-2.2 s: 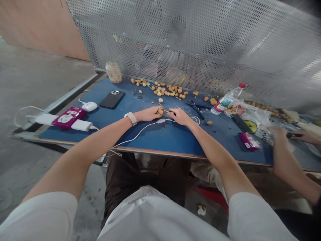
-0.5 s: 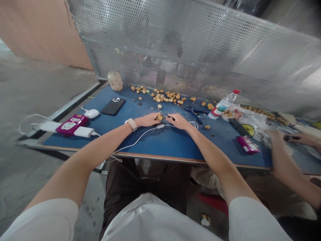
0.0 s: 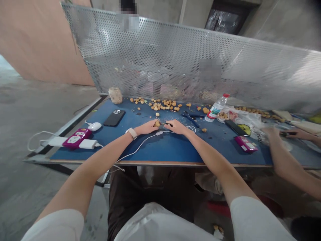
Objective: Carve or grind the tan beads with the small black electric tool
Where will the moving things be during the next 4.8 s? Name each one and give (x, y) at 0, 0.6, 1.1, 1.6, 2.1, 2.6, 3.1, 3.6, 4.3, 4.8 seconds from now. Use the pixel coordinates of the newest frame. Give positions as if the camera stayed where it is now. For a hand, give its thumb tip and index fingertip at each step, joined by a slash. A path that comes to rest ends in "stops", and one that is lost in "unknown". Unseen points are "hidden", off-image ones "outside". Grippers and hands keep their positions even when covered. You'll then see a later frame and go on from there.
tan bead: (157, 124) (158, 124) (158, 124) (159, 125) (155, 120) (159, 131) (159, 128) (157, 125) (155, 122) (154, 121)
left hand: (158, 128)/(160, 126) (158, 128)/(161, 126) (158, 129)/(162, 126) (159, 130)/(163, 126) (158, 125)/(158, 122) (161, 136)/(158, 133) (163, 132)/(158, 130) (163, 129)/(158, 127) (165, 126)/(157, 124) (165, 125)/(157, 124)

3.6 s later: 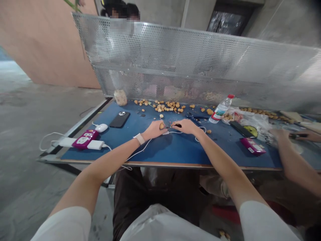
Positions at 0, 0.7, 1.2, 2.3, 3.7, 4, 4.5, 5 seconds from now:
tan bead: (161, 126) (159, 123) (159, 122) (158, 121) (157, 121) (157, 121) (156, 122) (160, 120)
small black electric tool: (177, 125) (178, 125) (177, 126) (176, 125) (176, 125) (175, 125) (170, 132) (172, 133)
left hand: (167, 130)/(163, 129) (169, 128)/(162, 126) (169, 126)/(161, 125) (168, 124)/(160, 123) (168, 125)/(160, 124) (166, 123)/(160, 123) (159, 118)/(157, 122) (163, 122)/(160, 119)
right hand: (171, 126)/(173, 128) (170, 128)/(172, 130) (169, 127)/(172, 130) (169, 125)/(171, 129) (169, 126)/(171, 129) (167, 128)/(170, 129) (164, 135)/(163, 133) (167, 137)/(168, 136)

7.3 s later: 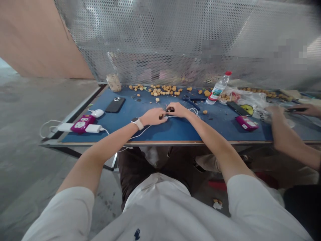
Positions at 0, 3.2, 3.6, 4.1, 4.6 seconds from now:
tan bead: (161, 116) (161, 117) (160, 116) (159, 114) (152, 105)
left hand: (164, 118)/(160, 117) (164, 119)/(164, 118) (163, 120)/(163, 119) (162, 118)/(162, 115) (157, 109)/(157, 105)
right hand: (165, 113)/(165, 112) (171, 89)/(169, 89) (165, 114)/(165, 113) (165, 107)/(166, 105) (162, 106)/(165, 108)

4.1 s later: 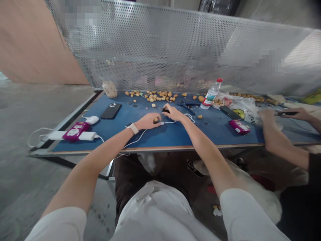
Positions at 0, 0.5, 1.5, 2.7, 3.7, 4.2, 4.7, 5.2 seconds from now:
tan bead: (156, 120) (149, 111) (150, 112) (151, 112) (152, 112) (151, 111) (151, 115) (151, 115)
left hand: (159, 124)/(159, 121) (154, 115)/(154, 111) (154, 117)/(153, 113) (153, 118)/(156, 113) (155, 116)/(155, 113) (154, 117)/(153, 112) (155, 112)/(154, 112) (155, 110)/(154, 113)
right hand: (162, 113)/(162, 110) (159, 112)/(161, 114) (156, 115)/(158, 117) (157, 115)/(160, 118) stops

